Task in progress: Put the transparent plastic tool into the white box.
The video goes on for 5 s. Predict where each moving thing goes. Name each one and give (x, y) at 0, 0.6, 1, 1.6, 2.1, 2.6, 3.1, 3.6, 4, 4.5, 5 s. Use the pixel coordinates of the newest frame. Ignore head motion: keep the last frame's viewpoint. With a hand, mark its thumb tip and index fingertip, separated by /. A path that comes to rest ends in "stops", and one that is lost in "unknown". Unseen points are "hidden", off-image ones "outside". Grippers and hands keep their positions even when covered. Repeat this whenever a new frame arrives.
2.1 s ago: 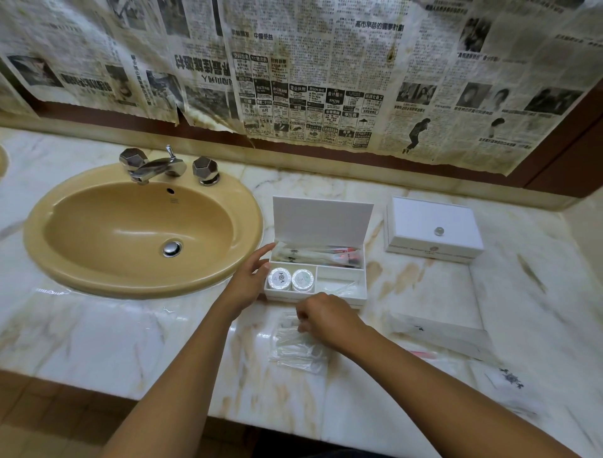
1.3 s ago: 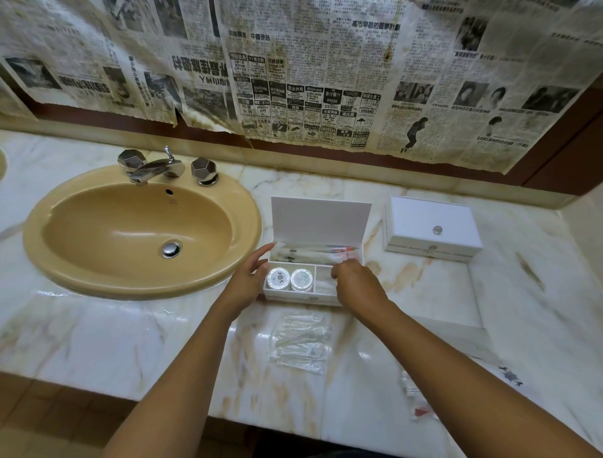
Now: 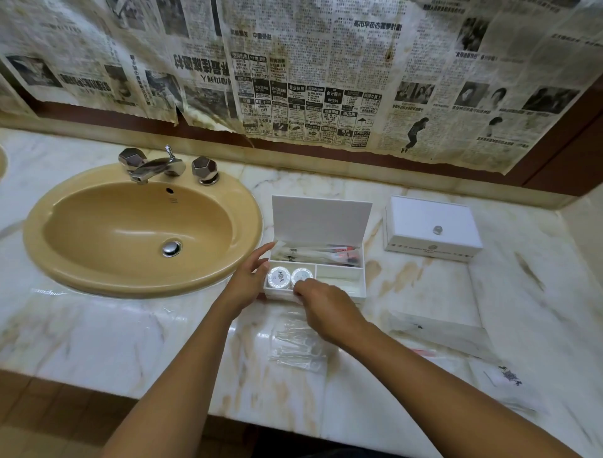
clear wrapped floss pick: (300, 292) (330, 282) hidden hidden hidden hidden hidden hidden hidden hidden hidden
clear wrapped floss pick: hidden hidden (299, 318) (299, 318) (293, 319) (331, 277) (329, 281) hidden hidden hidden hidden
clear wrapped floss pick: hidden hidden hidden hidden hidden hidden (298, 317) (298, 317) (297, 318) (299, 298) (327, 280)
right hand: (311, 298)/(300, 299) (350, 284)/(342, 286) (326, 275)/(325, 280) (299, 351)/(295, 340) (294, 317)/(293, 318) (343, 266)/(334, 270) (348, 287)/(335, 287) (297, 304)/(299, 305) (318, 325)/(307, 323) (306, 296)/(305, 298) (342, 279)/(336, 283)

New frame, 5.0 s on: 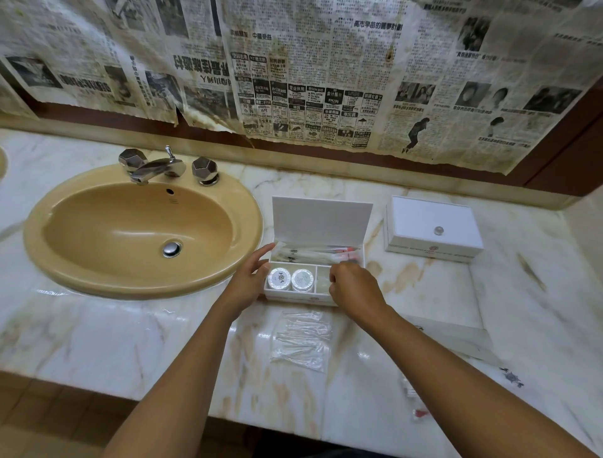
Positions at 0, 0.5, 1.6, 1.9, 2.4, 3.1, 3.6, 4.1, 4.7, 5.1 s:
clear wrapped floss pick: (303, 321) (303, 321) (302, 324) (302, 318) (323, 276) hidden hidden hidden hidden hidden
clear wrapped floss pick: hidden hidden hidden hidden (306, 336) (306, 336) (299, 335) (296, 312) (327, 283) hidden
right hand: (343, 281)/(336, 284) (326, 278)/(322, 279) (319, 322)/(313, 323) (315, 319)/(305, 316) (328, 273)/(324, 272) (323, 276)/(316, 271) (308, 337)/(297, 329) (295, 301)/(291, 304) (337, 288)/(327, 292) (320, 276)/(327, 293)

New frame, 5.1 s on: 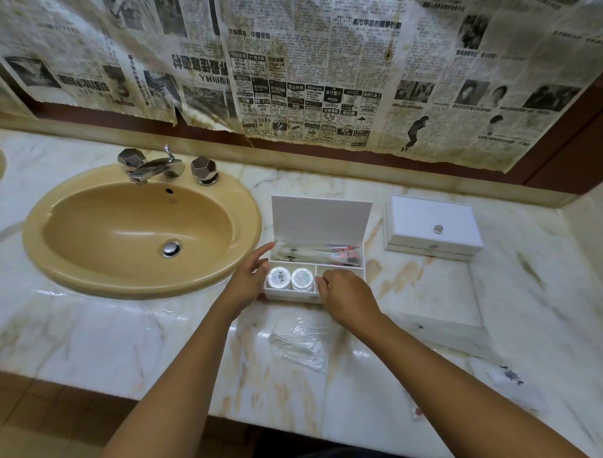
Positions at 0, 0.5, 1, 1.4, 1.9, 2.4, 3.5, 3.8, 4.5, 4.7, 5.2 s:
clear wrapped floss pick: (300, 343) (300, 343) (290, 334) (303, 276) (333, 278) hidden hidden hidden hidden hidden hidden
clear wrapped floss pick: hidden hidden hidden (310, 328) (310, 328) (310, 328) (305, 329) (301, 322) (330, 279) (328, 283) hidden
right hand: (320, 274)/(327, 292) (287, 335)/(294, 321) (296, 328)/(296, 331) (315, 286)/(309, 288) (354, 284)/(343, 278) (317, 285)/(325, 293) (318, 331)/(312, 329) (317, 323)/(311, 326) (348, 284)/(340, 290) (339, 285)/(337, 296) (314, 277)/(321, 282)

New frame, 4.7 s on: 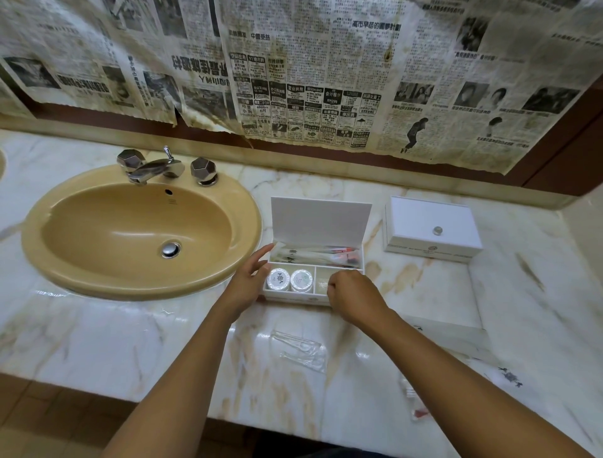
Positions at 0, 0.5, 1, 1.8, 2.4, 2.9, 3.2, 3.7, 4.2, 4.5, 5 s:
clear wrapped floss pick: (295, 341) (295, 341) (287, 338) (305, 281) (328, 282) hidden hidden hidden hidden hidden hidden
clear wrapped floss pick: (303, 361) (303, 361) (303, 361) (303, 361) (303, 361) (303, 361) (292, 359) (296, 332) (326, 282) (325, 281) hidden
right hand: (338, 287)/(337, 297) (313, 278)/(321, 284) (297, 340)/(295, 327) (318, 286)/(316, 287) (345, 287)/(343, 296) (310, 294)/(318, 303) (293, 354)/(296, 339) (303, 326)/(301, 325) (347, 288)/(335, 288) (335, 268)/(328, 274) (326, 220)/(323, 193)

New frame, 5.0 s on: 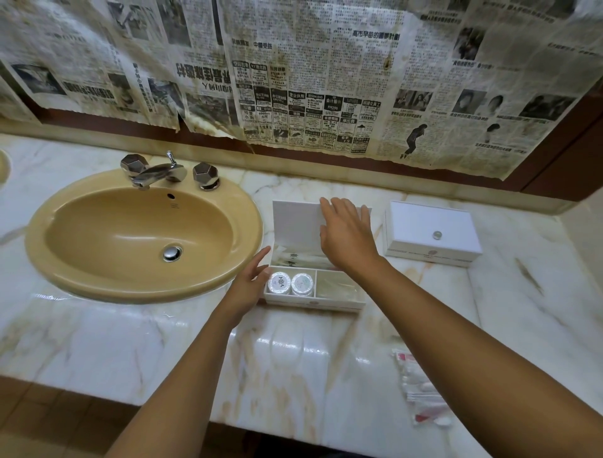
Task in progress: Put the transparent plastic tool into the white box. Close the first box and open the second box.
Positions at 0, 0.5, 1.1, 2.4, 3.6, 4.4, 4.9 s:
white hinged box with toiletries: (315, 262) (313, 272) (310, 274) (319, 218) stops
white hinged box with silver knob: (432, 234) (432, 234) (432, 234) (432, 234) (428, 236) (311, 317) (313, 316)
left hand: (272, 266)/(271, 246) (261, 260)/(273, 253) (279, 263)/(273, 252) (309, 185)/(301, 168) (405, 221)/(401, 206) (276, 307)/(276, 290) (272, 307)/(272, 288)
right hand: (327, 224)/(324, 197) (330, 271)/(309, 257) (329, 269)/(358, 241) (373, 196)/(390, 181) (460, 226)/(481, 214) (335, 318)/(350, 294) (305, 337)/(312, 324)

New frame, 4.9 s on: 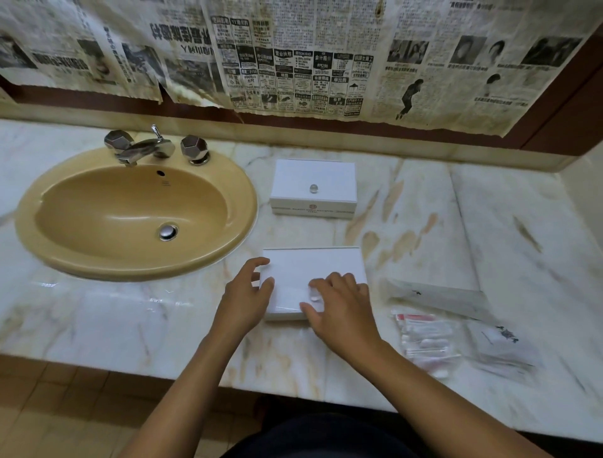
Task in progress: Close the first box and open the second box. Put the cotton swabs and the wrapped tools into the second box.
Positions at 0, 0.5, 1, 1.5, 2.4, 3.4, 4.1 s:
white hinged box with silver knob: (311, 282) (314, 285) (320, 274) (325, 273) stops
long tool in frosted wrapper: (437, 299) (437, 299) (437, 299) (447, 301) (335, 239) (333, 267) (323, 271)
left hand: (269, 276)/(269, 258) (265, 280)/(278, 262) (275, 234)/(274, 248) (268, 254)/(274, 247) (270, 259)/(280, 252) (269, 262)/(275, 258) (269, 261)/(279, 258)
right hand: (304, 302)/(311, 290) (316, 266)/(312, 268) (394, 230)/(391, 217) (412, 299)/(403, 281) (337, 236)/(331, 234) (281, 273)/(291, 277) (392, 267)/(390, 271)

